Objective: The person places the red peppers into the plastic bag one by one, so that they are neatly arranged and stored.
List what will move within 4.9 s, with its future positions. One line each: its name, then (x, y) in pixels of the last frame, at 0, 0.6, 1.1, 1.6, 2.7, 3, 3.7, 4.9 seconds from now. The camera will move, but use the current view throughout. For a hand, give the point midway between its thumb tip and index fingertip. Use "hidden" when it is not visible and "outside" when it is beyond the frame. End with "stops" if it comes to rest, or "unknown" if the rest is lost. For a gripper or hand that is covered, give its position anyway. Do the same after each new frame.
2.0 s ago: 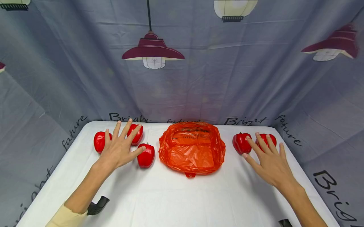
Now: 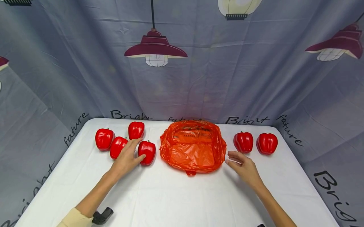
red bell pepper: (147, 153) (147, 153) (149, 153) (150, 153) (188, 135) (199, 135) (204, 134) (205, 133)
left hand: (148, 148) (149, 149) (151, 150) (153, 151) (191, 131) (201, 131) (207, 128) (207, 128)
right hand: (232, 156) (226, 156) (225, 158) stops

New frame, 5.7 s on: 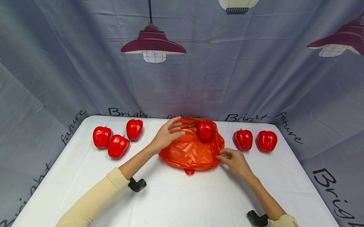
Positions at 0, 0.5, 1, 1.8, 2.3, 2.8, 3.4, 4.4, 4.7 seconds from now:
red bell pepper: (118, 146) (118, 146) (118, 146) (118, 146) (119, 147) (120, 147) (121, 149) (165, 136) (177, 133)
left hand: (187, 125) (154, 128) (120, 134) (116, 141) (118, 143) (119, 142) (124, 144) (166, 131) (180, 127)

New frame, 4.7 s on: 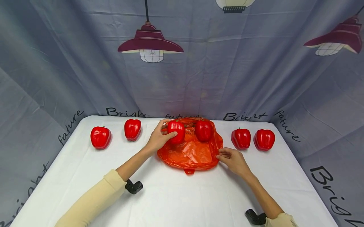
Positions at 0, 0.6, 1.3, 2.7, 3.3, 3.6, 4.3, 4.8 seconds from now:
red bell pepper: (176, 132) (186, 131) stops
red bell pepper: (133, 129) (133, 129) (133, 129) (133, 129) (133, 129) (133, 129) (133, 130) (144, 125)
left hand: (178, 127) (189, 125) (189, 123) (175, 121) (140, 120) (133, 122) (135, 124) (145, 120)

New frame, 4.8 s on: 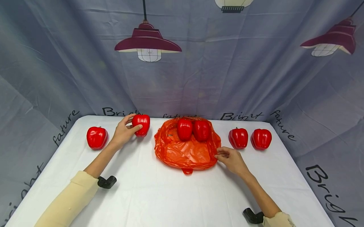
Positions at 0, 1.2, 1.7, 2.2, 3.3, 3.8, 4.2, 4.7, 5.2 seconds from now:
red bell pepper: (141, 125) (169, 128) stops
left hand: (143, 120) (172, 122) (172, 124) (172, 125) (145, 120) (107, 121) (93, 128) (96, 133) (98, 133)

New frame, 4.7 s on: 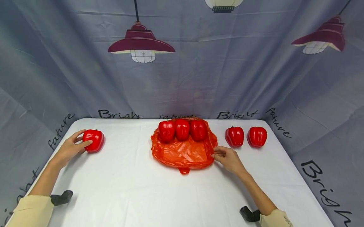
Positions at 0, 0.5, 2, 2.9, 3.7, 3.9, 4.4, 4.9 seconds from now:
red bell pepper: (93, 141) (95, 140) (166, 147) (167, 151) stops
left hand: (92, 135) (94, 136) (167, 143) (169, 147) (168, 145) (163, 144) (159, 149) (159, 150)

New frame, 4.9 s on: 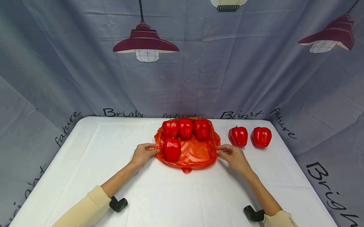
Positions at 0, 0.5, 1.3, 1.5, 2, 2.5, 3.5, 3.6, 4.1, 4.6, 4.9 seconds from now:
red bell pepper: (238, 137) (238, 137) (238, 137) (238, 137) (235, 138) (227, 136) (197, 147) (196, 147) (192, 149) stops
right hand: (222, 151) (240, 137) (248, 131) (247, 131) (245, 132) (237, 130) (205, 141) (203, 142) (199, 144) (196, 144) (195, 145)

